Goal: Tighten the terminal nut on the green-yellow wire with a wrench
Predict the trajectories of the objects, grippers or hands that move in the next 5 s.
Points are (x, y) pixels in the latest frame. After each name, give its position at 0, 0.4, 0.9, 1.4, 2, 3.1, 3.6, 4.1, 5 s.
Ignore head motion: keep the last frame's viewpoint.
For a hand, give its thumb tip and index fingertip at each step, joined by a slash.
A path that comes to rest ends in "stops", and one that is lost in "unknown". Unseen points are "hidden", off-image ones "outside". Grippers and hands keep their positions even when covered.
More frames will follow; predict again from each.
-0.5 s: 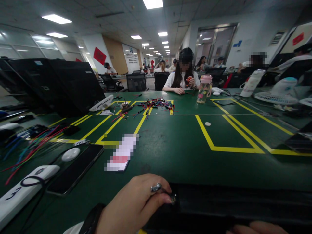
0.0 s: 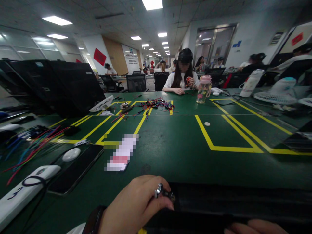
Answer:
silver wrench: (159, 191) (154, 183) (179, 172) (192, 190) (188, 191) (192, 196) (189, 200) (189, 188) (186, 202)
green-yellow wire: (142, 231) (142, 231) (142, 231) (154, 195) (156, 196) stops
left hand: (168, 199)/(171, 196) (166, 190)/(171, 190) (169, 181)/(175, 186) (146, 191)/(147, 194) (149, 197)/(146, 200) (145, 217)/(153, 200) (146, 193)/(151, 197) (147, 230)/(153, 202) (142, 211)/(152, 193)

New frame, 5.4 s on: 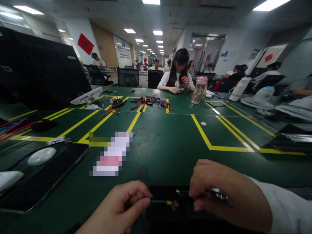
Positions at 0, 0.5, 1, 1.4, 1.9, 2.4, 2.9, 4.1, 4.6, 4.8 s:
silver wrench: (201, 194) (194, 192) (199, 197) (199, 192) (203, 203) (202, 205) (198, 206) (199, 201) (199, 203) (203, 191)
right hand: (194, 204)/(196, 202) (187, 198)/(189, 194) (186, 211)/(190, 203) (188, 207)/(193, 199) (188, 210)/(199, 208) (186, 219)/(200, 213) (179, 220)/(195, 213) (188, 211)/(194, 210) (184, 217)/(194, 209) (193, 200)/(199, 202)

